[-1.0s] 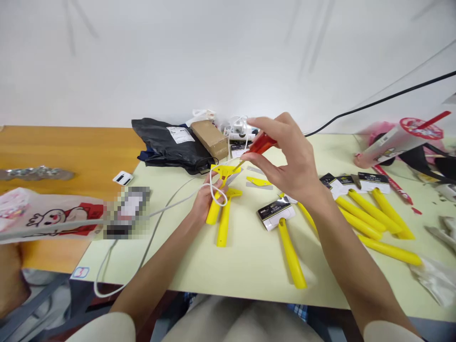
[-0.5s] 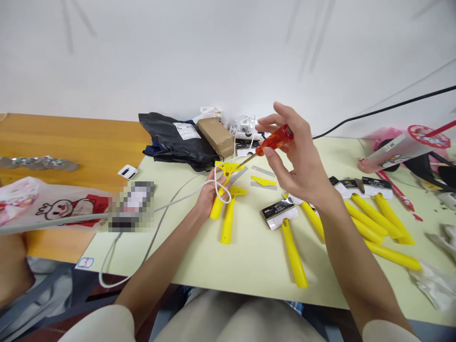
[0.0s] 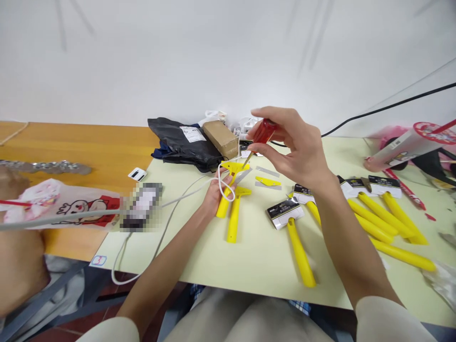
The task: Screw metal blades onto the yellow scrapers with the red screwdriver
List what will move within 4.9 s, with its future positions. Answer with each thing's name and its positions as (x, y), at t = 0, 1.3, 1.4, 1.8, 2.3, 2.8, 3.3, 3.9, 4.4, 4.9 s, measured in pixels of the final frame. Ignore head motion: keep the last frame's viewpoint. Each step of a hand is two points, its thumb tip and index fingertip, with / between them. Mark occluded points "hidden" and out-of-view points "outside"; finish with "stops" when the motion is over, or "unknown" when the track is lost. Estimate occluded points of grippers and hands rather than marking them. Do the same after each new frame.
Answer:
red screwdriver: (261, 138) (273, 138) (276, 139) (250, 153) (266, 140) (287, 132) (278, 146) (305, 148) (321, 157) (324, 187)
yellow scraper: (227, 192) (221, 188) (221, 187) (219, 186) (221, 187) (222, 189) (207, 210) (255, 234) (241, 230) (235, 237)
left hand: (234, 178)/(227, 170) (228, 175)/(221, 167) (226, 175)/(219, 165) (223, 174)/(215, 165) (225, 173)/(219, 167) (230, 175)/(224, 170) (220, 194)/(213, 186) (272, 217)/(259, 207) (256, 215)/(244, 207) (251, 221)/(246, 217)
right hand: (255, 146)/(248, 114) (269, 147)/(270, 109) (269, 149)/(274, 106) (246, 158)/(240, 137) (262, 148)/(265, 116) (280, 139)/(288, 102) (270, 154)/(269, 130) (288, 163)/(307, 140) (303, 174)/(325, 151) (319, 184)/(349, 181)

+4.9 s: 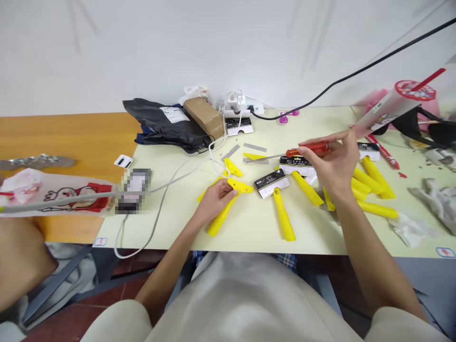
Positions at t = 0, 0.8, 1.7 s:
red screwdriver: (303, 151) (315, 157) (416, 87)
yellow scraper: (225, 208) (234, 185) (234, 177)
left hand: (240, 193)/(235, 190) (248, 161)/(246, 162) (236, 154)/(236, 155)
right hand: (298, 148)/(326, 142) (316, 151)/(334, 151) (297, 131)/(307, 116)

